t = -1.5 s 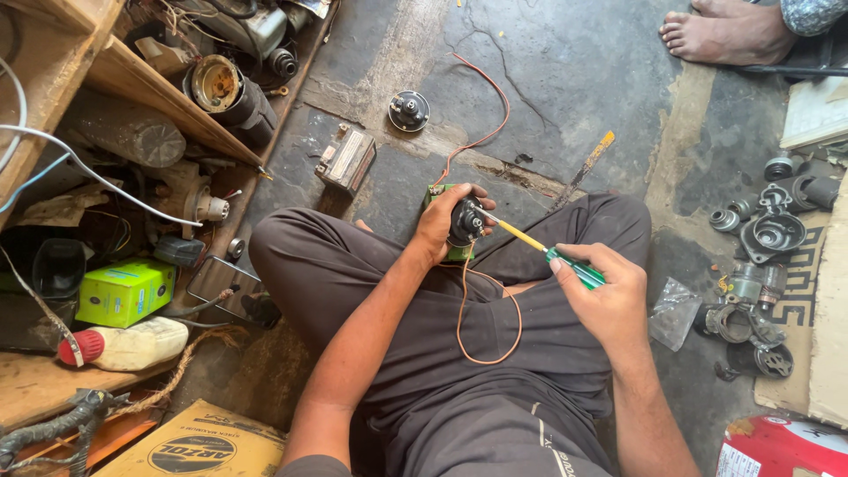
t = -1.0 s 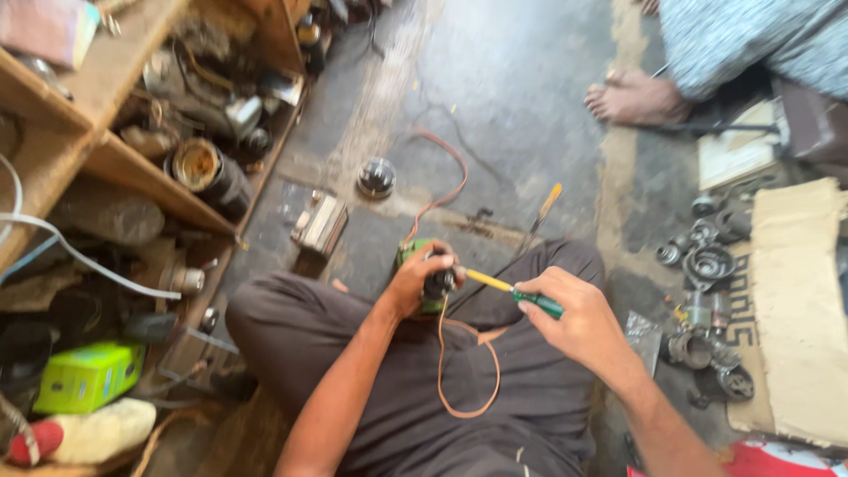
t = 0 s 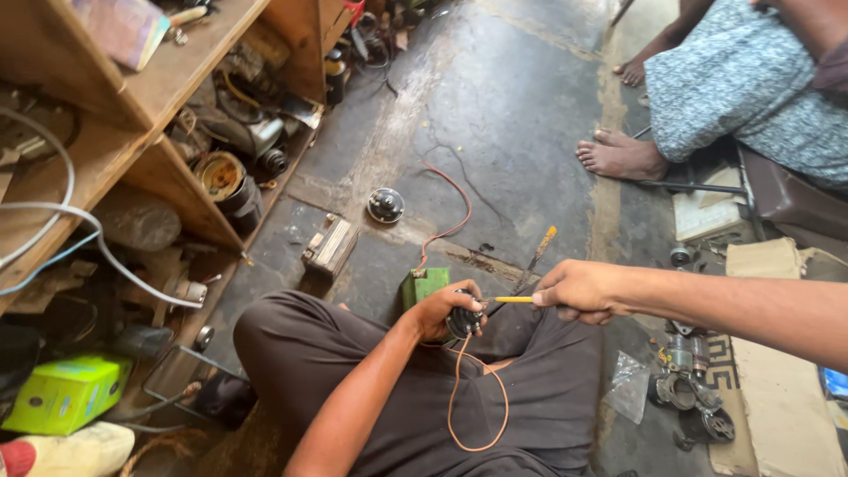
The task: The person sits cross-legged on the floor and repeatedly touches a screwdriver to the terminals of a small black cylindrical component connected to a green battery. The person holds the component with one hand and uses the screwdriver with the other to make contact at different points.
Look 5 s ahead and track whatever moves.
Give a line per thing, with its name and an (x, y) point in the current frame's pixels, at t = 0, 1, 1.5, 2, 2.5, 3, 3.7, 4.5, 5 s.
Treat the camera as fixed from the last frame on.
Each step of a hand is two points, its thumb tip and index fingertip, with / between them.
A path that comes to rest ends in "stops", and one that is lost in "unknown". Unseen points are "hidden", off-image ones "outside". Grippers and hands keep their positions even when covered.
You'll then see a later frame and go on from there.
screwdriver with green handle and yellow shaft: (523, 299) (521, 308) (531, 317) (519, 308) (531, 316) (540, 320) (530, 317) (533, 322) (546, 325)
left hand: (477, 305)/(476, 301) (472, 315)/(471, 304) (476, 321)/(472, 303) (475, 325)/(470, 305) (481, 325)/(475, 305) (482, 326)/(474, 306) (478, 331)/(471, 308) (483, 334)/(476, 310) (486, 332)/(479, 308)
right hand: (539, 299)/(536, 309) (566, 327)/(535, 297) (548, 323)/(557, 333) (562, 316)/(558, 300) (553, 324)/(564, 339) (570, 335)/(572, 321) (568, 345)/(559, 315) (577, 339)/(560, 311) (586, 334)/(570, 309)

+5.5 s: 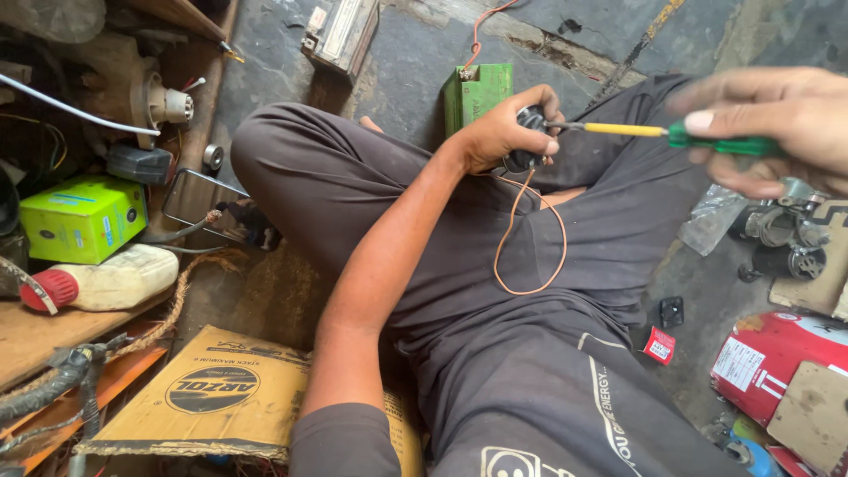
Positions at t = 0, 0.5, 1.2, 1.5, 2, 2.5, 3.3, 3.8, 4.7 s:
screwdriver with green handle and yellow shaft: (656, 131) (624, 117) (629, 137) (626, 140) (606, 120) (511, 114) (510, 120) (500, 101) (506, 103)
small black round horn component with wire: (527, 139) (524, 132) (415, 68) (413, 66) (427, 68) (434, 66) (432, 61) stops
left hand: (553, 151)/(550, 120) (555, 127)/(548, 102) (398, 15)/(417, 15) (398, 11)/(415, 12) (432, 21)/(446, 13) (441, 23)/(456, 39) (439, 34)/(462, 42) (442, 30)/(465, 39) (446, 29)/(466, 42)
right hand: (685, 132)/(666, 111) (686, 135)/(681, 109) (627, 177)/(641, 169) (620, 174)/(635, 167) (609, 170)/(618, 146) (531, 146)/(530, 120) (544, 131)/(505, 136) (524, 145)/(525, 119) (531, 142)/(536, 118)

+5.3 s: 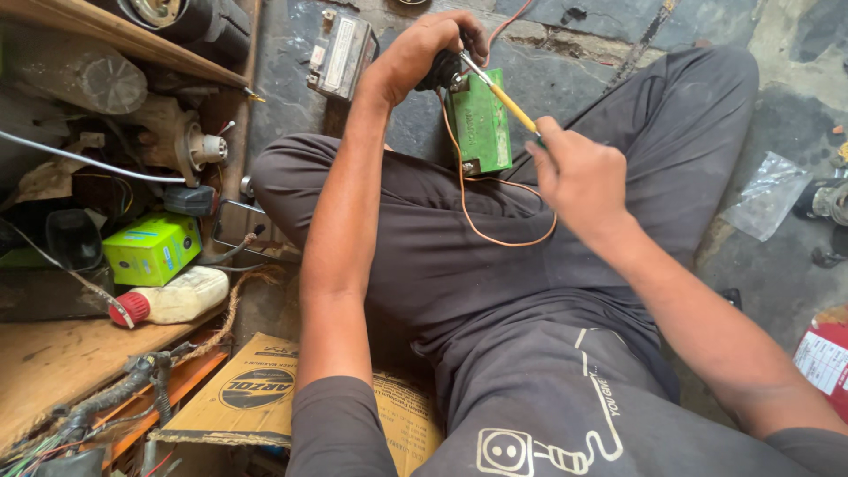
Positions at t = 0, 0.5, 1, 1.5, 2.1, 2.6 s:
screwdriver with green handle and yellow shaft: (515, 110) (518, 123) (528, 124) (508, 116) (508, 114) (524, 128)
left hand: (453, 43)/(480, 49) (455, 47)/(484, 53) (463, 38)/(487, 46) (461, 47)/(488, 49) (458, 81)/(468, 57) (457, 84)/(467, 59)
right hand: (537, 144)/(538, 122) (547, 145)/(523, 142) (563, 138)/(540, 130) (533, 161)/(539, 128) (534, 143)/(523, 131) (564, 146)/(542, 136)

